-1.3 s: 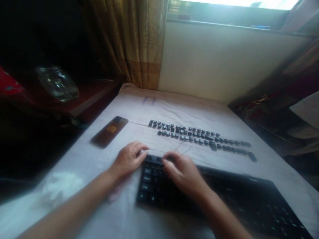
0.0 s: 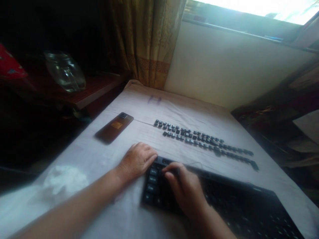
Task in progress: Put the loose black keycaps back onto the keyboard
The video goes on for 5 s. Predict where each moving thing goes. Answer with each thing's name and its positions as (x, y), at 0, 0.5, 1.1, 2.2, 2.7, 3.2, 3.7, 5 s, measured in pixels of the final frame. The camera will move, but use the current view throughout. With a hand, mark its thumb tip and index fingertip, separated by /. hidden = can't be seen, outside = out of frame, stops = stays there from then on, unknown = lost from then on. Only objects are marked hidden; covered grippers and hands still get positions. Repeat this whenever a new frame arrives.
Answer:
wire keycap puller with black grip: (188, 163) (191, 163) hidden (192, 168) (147, 136) (136, 144) stops
black keycap: hidden (168, 168) (169, 168) (160, 160) (157, 157) (160, 158) (172, 171) (171, 177)
left hand: (155, 156)/(157, 157) (157, 157)/(159, 156) (164, 171)/(167, 166) (158, 159)/(161, 156) (156, 157)/(154, 153) (161, 159)/(159, 155) (171, 173)/(171, 171) (174, 179)/(170, 178)
right hand: (170, 171)/(166, 172) (180, 166)/(176, 166) (181, 170)/(177, 167) (181, 152)/(171, 152) (149, 141)/(147, 141) (152, 144)/(147, 141) (182, 174)/(176, 167) (180, 182)/(173, 173)

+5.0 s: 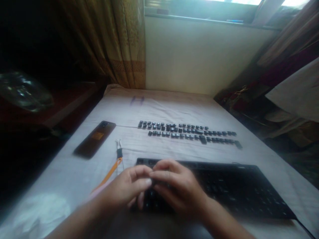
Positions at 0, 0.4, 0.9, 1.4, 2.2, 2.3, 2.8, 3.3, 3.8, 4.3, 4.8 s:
black keycap: (152, 181) (153, 181) (153, 183) (153, 177) (148, 176) (148, 175) (148, 175) (148, 176) (148, 176) hidden hidden
left hand: (154, 182)/(155, 181) (156, 183)/(157, 184) (152, 180)/(151, 194) (136, 162)/(141, 160) (142, 178)/(147, 160) (142, 178)/(147, 159) (142, 177)/(147, 159) (142, 177)/(147, 158) (139, 169)/(144, 156) (138, 159)/(143, 157) (138, 160)/(143, 157)
right hand: (159, 184)/(150, 178) (158, 185)/(152, 176) (158, 187)/(153, 182) (156, 180)/(151, 177) (153, 180)/(148, 178) (153, 180)/(147, 177) (152, 179)/(147, 178) (152, 176)/(147, 177) (162, 159)/(157, 161) (154, 135)/(152, 136) (151, 133)/(150, 134)

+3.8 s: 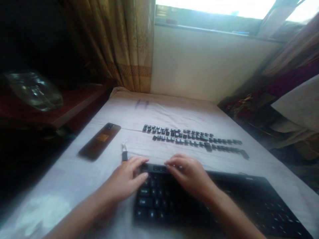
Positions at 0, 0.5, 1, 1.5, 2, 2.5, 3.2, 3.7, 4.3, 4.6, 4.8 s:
wire keycap puller with black grip: (125, 156) (125, 156) (125, 156) (125, 156) (125, 156) (125, 156) (125, 156) (125, 156) (125, 156) (126, 148) (121, 150)
black keycap: (154, 138) (154, 138) (155, 135) (161, 175) (160, 183) (160, 183) (159, 183) (158, 183) (161, 179) (161, 178) (163, 175)
left hand: (144, 173)/(149, 160) (143, 163)/(148, 161) (143, 164)/(148, 161) (144, 165)/(148, 161) (146, 171)/(149, 163) (153, 184)/(156, 175) (152, 185)/(157, 168) (151, 184)/(158, 163) (151, 177)/(154, 161) (143, 167)/(143, 158) (138, 165)/(137, 156)
right hand: (169, 164)/(163, 167) (159, 139)/(157, 140) (156, 137)/(155, 138) (164, 178)/(158, 173) (164, 188)/(158, 184) (163, 188)/(158, 185) (162, 185)/(157, 183) (162, 184)/(157, 185) (165, 181)/(159, 182) (165, 181)/(159, 184) (166, 175)/(162, 180)

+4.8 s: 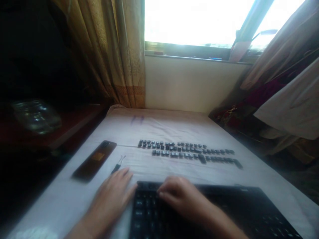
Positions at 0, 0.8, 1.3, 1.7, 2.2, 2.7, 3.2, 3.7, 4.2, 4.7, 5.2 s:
black keycap: (154, 153) (155, 151) (155, 152) (166, 197) (163, 204) (162, 203) (162, 203) (162, 203) (162, 203) (162, 202) hidden
left hand: (134, 184)/(133, 174) (131, 182)/(137, 174) (133, 182)/(137, 173) (133, 182)/(137, 173) (146, 211)/(159, 210) (145, 214)/(161, 208) (146, 213)/(161, 209) (146, 213)/(161, 208) (146, 213)/(161, 208) (145, 214)/(162, 207) (139, 191)/(148, 192)
right hand: (161, 193)/(157, 200) (156, 153)/(155, 153) (156, 154)/(155, 154) (169, 201)/(166, 198) (168, 209)/(165, 206) (166, 208)/(163, 206) (165, 201)/(162, 207) (166, 201)/(163, 209) (166, 201)/(163, 206) (167, 202)/(163, 207) (167, 159)/(164, 161)

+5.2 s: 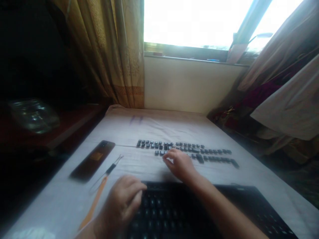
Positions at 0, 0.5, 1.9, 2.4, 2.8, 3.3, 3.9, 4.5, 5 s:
black keycap: (157, 153) (158, 153) (169, 204) (168, 204) (166, 204) (167, 202) (168, 201) (168, 198) (168, 203)
left hand: (138, 191)/(147, 191) (138, 188)/(146, 189) (161, 226)/(168, 210) (162, 224)/(168, 210) (163, 223)/(167, 209) (163, 223)/(168, 207) (165, 223)/(168, 206) (161, 217)/(169, 203) (160, 218)/(168, 207)
right hand: (166, 159)/(163, 161) (159, 154)/(158, 152) (171, 206)/(167, 205) (171, 206)/(167, 205) (171, 207)/(166, 205) (171, 203)/(169, 211) (171, 199)/(168, 205) (170, 197)/(168, 204) (171, 206)/(166, 203)

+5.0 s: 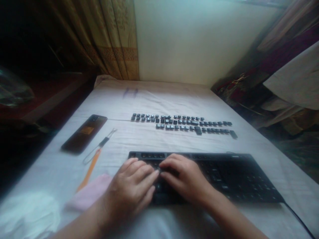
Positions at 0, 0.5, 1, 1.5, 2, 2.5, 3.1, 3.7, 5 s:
left hand: (151, 182)/(160, 173) (151, 184)/(158, 178) (152, 184)/(160, 174) (152, 182)/(160, 174) (153, 184)/(161, 174) (153, 184)/(161, 174) (150, 181)/(161, 175) (139, 172)/(149, 172) (129, 150)/(134, 152)
right hand: (164, 172)/(159, 170) (164, 172)/(159, 170) (163, 172)/(159, 171) (166, 166)/(163, 168) (164, 167)/(162, 171) (164, 167)/(163, 172) (185, 151)/(182, 155) (179, 152)/(176, 156) (161, 126)/(159, 122)

